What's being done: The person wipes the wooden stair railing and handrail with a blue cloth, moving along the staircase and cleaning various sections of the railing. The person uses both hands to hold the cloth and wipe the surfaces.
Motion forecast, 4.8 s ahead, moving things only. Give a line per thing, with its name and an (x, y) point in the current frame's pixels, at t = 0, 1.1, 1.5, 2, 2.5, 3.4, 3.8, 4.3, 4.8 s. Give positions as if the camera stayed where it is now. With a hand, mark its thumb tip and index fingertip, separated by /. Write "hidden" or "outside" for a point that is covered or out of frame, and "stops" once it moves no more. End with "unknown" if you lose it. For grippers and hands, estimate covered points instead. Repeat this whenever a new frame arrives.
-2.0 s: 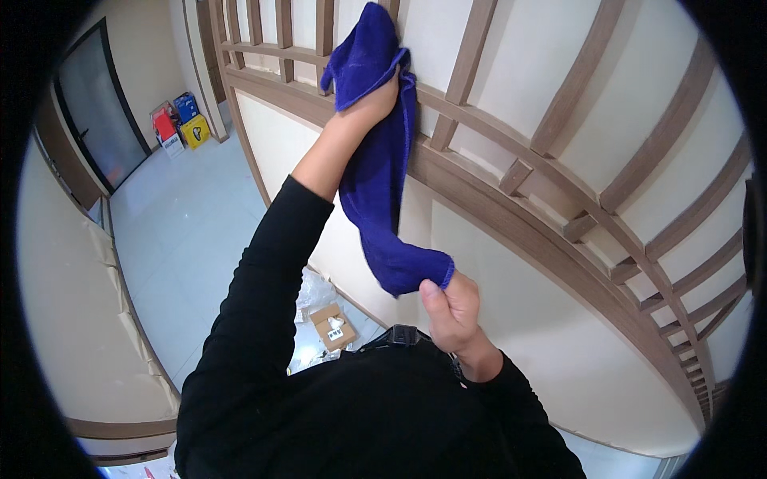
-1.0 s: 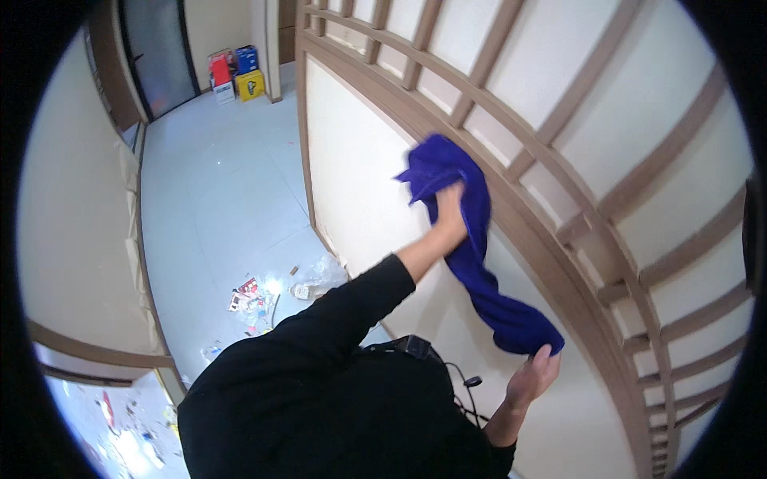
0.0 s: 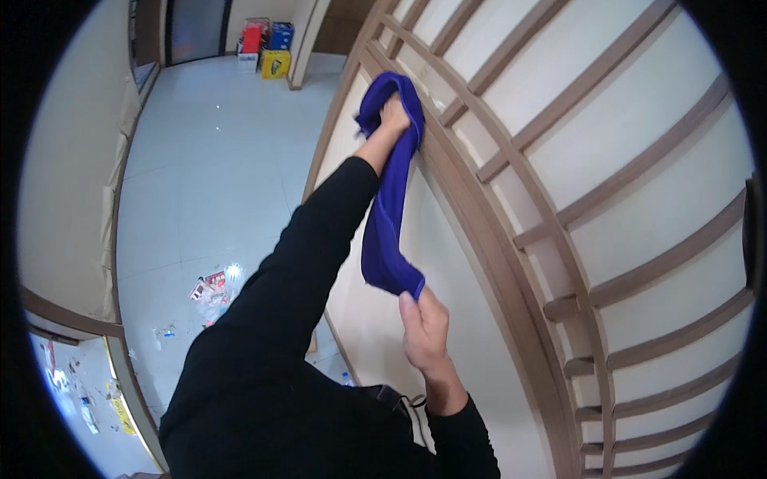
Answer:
blue cloth: (389, 192) (494, 358) (528, 426) (537, 457) (548, 455) (545, 460) outside outside outside
left hand: (414, 97)/(403, 94) (510, 365)/(524, 352) (541, 425)/(557, 413) (538, 440)/(552, 431) (542, 454)/(557, 444) (536, 466)/(550, 466) (543, 478)/(561, 474) (553, 476)/(572, 470) outside
right hand: (402, 294)/(398, 270) (497, 437)/(497, 421) outside outside outside/(556, 457) (541, 476)/(561, 470) outside outside outside

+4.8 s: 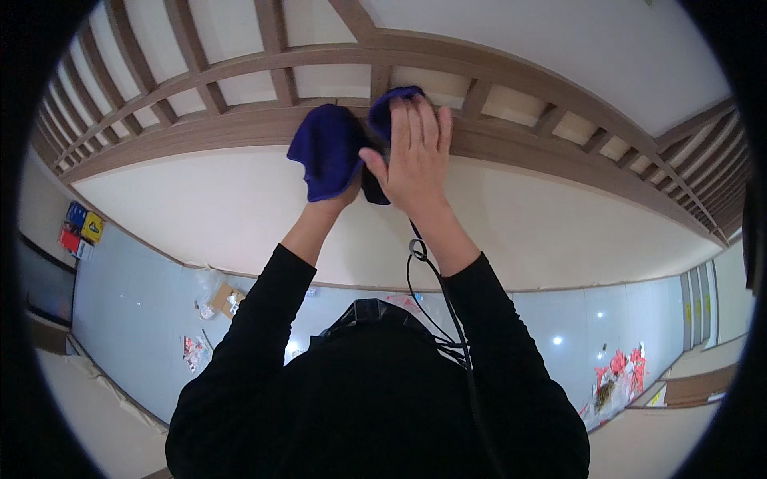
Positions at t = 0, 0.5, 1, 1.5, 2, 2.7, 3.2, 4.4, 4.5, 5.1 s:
blue cloth: (345, 146) (387, 166) (409, 172) (470, 173) (541, 199) (488, 211) (544, 184) (589, 207) (594, 212) (667, 265)
left hand: (358, 152)/(356, 125) (367, 166)/(372, 152) (403, 172)/(409, 155) (455, 168)/(449, 140) (448, 132)/(429, 120) (431, 132)/(400, 120) (517, 169)/(504, 162) (623, 214)/(621, 198) (624, 215)/(621, 199) (672, 250)/(671, 238)
right hand: (360, 152)/(399, 105) (464, 164)/(513, 145) (447, 166)/(485, 142) (499, 186)/(524, 147) (601, 205)/(607, 190) (546, 247)/(532, 248) (602, 263)/(593, 262) (601, 254)/(597, 251) (608, 252)/(605, 247) (674, 242)/(677, 228)

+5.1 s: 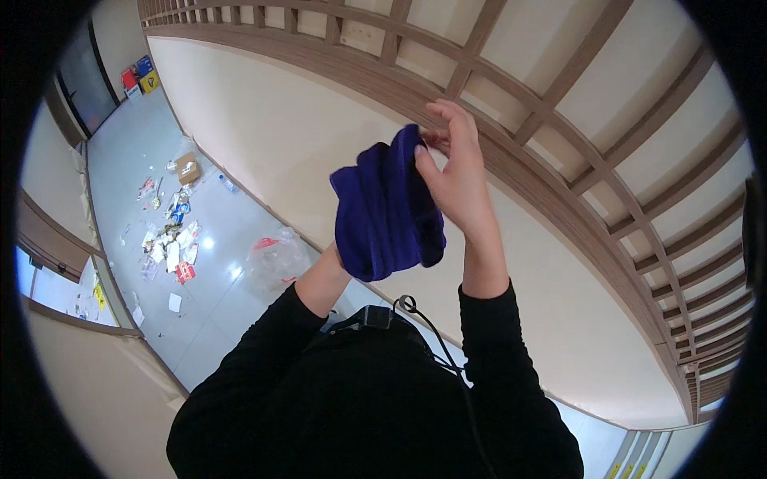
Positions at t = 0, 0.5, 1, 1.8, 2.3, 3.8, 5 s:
blue cloth: (387, 206) (398, 90) (416, 118) (469, 144) (498, 184) (544, 279) (506, 258)
left hand: (396, 167)/(425, 161) (437, 102)/(426, 78) (454, 133)/(454, 106) (511, 165)/(515, 134) (523, 201)/(536, 180) (556, 236)/(555, 248) (470, 207)/(471, 211)
right hand: (415, 159)/(422, 126) (439, 199)/(459, 163) (454, 202)/(471, 173) (515, 210)/(526, 197) (520, 215)/(544, 203) (573, 277)/(564, 276) (584, 270)/(579, 262)

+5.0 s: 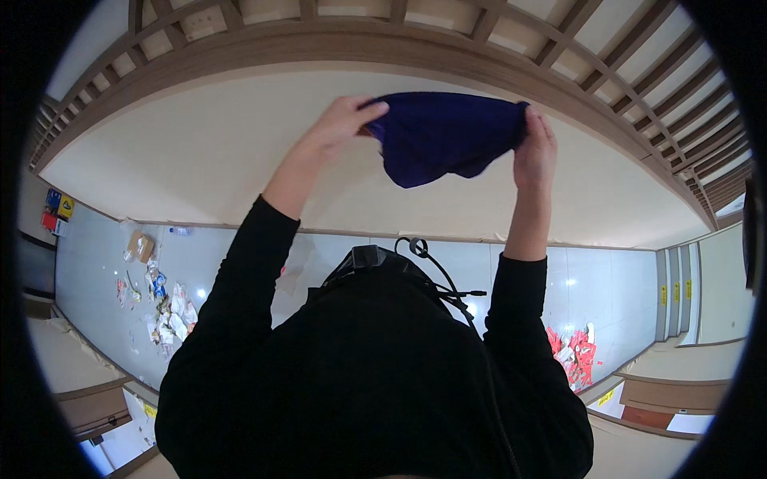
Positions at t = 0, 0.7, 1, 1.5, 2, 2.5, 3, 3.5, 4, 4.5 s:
blue cloth: (446, 134) (405, 160) (428, 124) (385, 135) (420, 37) (447, 68) (428, 71) (479, 79) (565, 110) (549, 110)
left hand: (383, 106)/(388, 109) (419, 118)/(416, 105) (368, 113)/(389, 130) (362, 98)/(397, 104) (316, 87)/(334, 76) (232, 142)/(238, 134) (242, 147)/(246, 137) (338, 134)/(340, 108) (481, 90)/(482, 46) (472, 81)/(472, 43)
right hand: (531, 110)/(522, 104) (455, 100)/(443, 110) (441, 103)/(437, 97) (393, 134)/(419, 92) (387, 65)/(408, 19) (410, 82)/(429, 45) (399, 95)/(403, 59) (445, 85)/(486, 52) (525, 109)/(559, 87) (525, 120)/(553, 96)

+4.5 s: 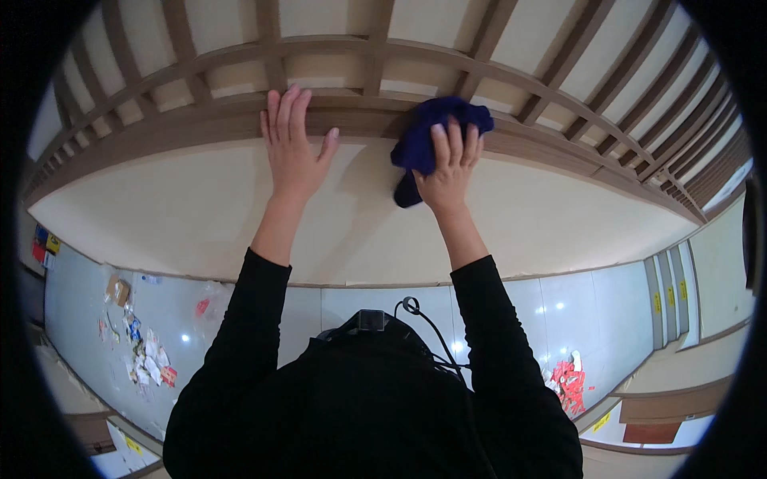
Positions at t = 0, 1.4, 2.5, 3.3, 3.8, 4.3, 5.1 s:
blue cloth: (436, 141) (529, 150) (575, 170) (596, 180) (601, 185) (660, 145) (667, 139)
left hand: (331, 131)/(307, 93) (374, 142)/(352, 103) (495, 134)/(498, 105) (500, 135)/(494, 105) (499, 136)/(496, 106) (489, 135)/(485, 107) (493, 138)/(482, 108)
right hand: (413, 159)/(431, 123) (509, 146)/(547, 136) (554, 173)/(583, 154) (599, 170)/(623, 173) (614, 177)/(628, 178) (680, 128)/(688, 122) (683, 122)/(691, 113)

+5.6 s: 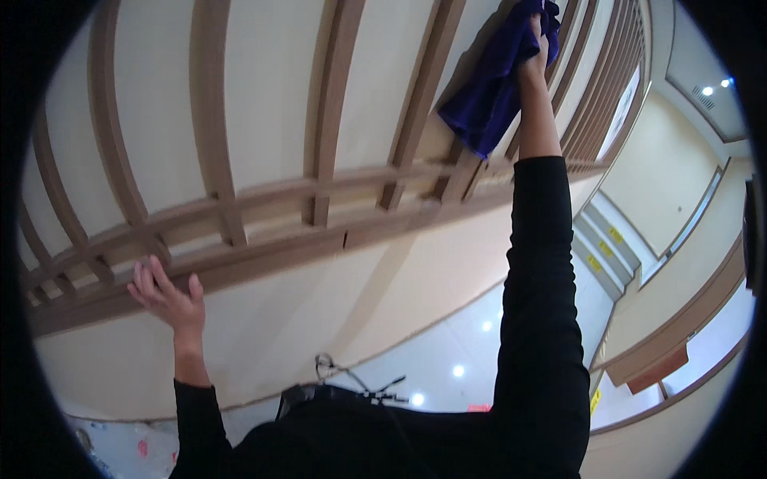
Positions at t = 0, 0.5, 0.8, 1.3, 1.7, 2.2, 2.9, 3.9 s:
blue cloth: (501, 74) (401, 235) (419, 233) (464, 233) (490, 207) (484, 219) (511, 206) (548, 192)
left hand: (190, 273)/(153, 257) (190, 266)/(155, 249) (187, 275)/(155, 256) (302, 314)/(276, 282) (454, 234)/(461, 204) (448, 205)/(446, 180) (450, 210)/(441, 189) (547, 190)/(546, 177)
right hand: (534, 17)/(519, 15) (415, 213)/(434, 193) (449, 202)/(472, 200) (474, 201)/(483, 187) (474, 200)/(484, 184) (469, 216)/(487, 197) (508, 203)/(519, 192) (553, 180)/(559, 176)

